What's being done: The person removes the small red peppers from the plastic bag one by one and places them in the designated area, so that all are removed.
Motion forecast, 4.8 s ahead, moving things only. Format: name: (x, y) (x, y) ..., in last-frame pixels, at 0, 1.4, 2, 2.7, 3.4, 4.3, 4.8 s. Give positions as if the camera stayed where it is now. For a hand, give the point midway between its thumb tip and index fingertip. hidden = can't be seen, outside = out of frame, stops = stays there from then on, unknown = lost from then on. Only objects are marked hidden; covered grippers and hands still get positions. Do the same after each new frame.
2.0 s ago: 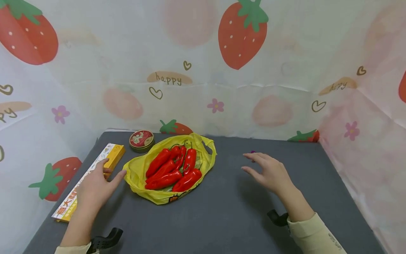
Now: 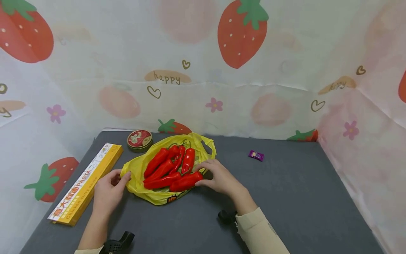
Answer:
small red pepper: (187, 182) (275, 180) (298, 187) (311, 193) stops
right hand: (194, 174) (267, 159) (285, 166) (296, 173) (298, 163) (250, 157) (228, 160)

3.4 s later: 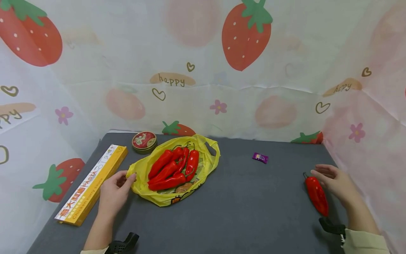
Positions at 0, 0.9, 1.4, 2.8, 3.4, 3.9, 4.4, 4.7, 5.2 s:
small red pepper: (168, 183) (168, 183) (168, 183) (168, 183) (168, 183) (177, 181) (212, 178) (229, 178) (260, 182)
right hand: (303, 166) (254, 159) (232, 162) (182, 172) (180, 175) (186, 177) (212, 164) (228, 162) (255, 163)

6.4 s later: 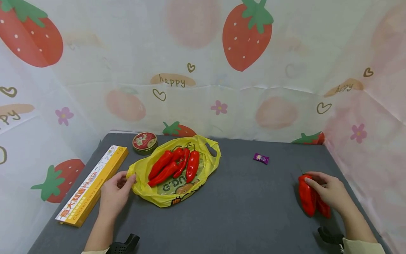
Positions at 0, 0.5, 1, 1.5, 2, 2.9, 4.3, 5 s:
small red pepper: (193, 166) (193, 166) (193, 166) (193, 166) (193, 166) (193, 166) (193, 167) (205, 167)
right hand: (295, 173) (292, 176) (286, 171) (258, 159) (229, 154) (194, 146) (189, 151) (201, 151)

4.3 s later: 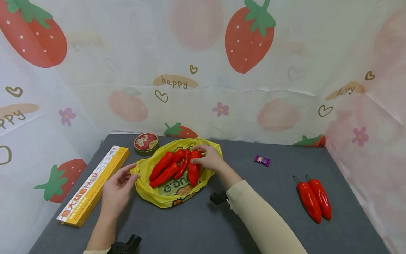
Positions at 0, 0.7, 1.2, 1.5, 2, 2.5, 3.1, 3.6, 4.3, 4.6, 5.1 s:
small red pepper: (195, 169) (208, 169) (232, 175) (246, 179) (266, 186) (287, 193) (298, 200) stops
right hand: (190, 153) (202, 153) (224, 157) (238, 161) (257, 168) (275, 173) (282, 180) (285, 182) (273, 174) (263, 169) (241, 166)

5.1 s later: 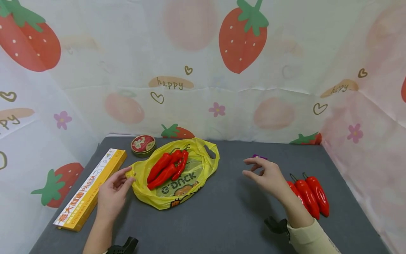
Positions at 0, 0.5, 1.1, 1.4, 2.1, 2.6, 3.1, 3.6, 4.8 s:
small red pepper: (163, 177) (163, 177) (163, 177) (163, 177) (163, 177) (162, 178) (162, 178) (165, 177) (250, 182)
right hand: (238, 165) (216, 161) (193, 162) (182, 164) (170, 165) (170, 167) (171, 170) (176, 170) (246, 161)

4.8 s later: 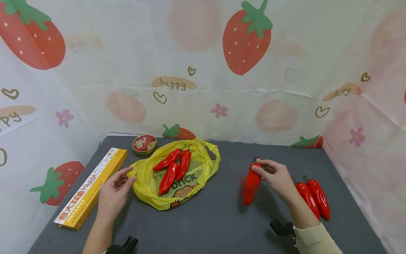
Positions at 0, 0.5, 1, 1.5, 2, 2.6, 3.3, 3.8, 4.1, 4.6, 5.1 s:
small red pepper: (252, 183) (286, 197) (288, 202) (285, 199) stops
small red pepper: (184, 164) (184, 164) (184, 164) (184, 164) (184, 164) (184, 164) (184, 164) (186, 164) (188, 159) (209, 162) (236, 178)
right hand: (248, 163) (272, 175) (269, 179) (263, 171) (236, 153) (199, 138) (181, 149) (181, 152) (181, 146) (197, 146) (223, 158)

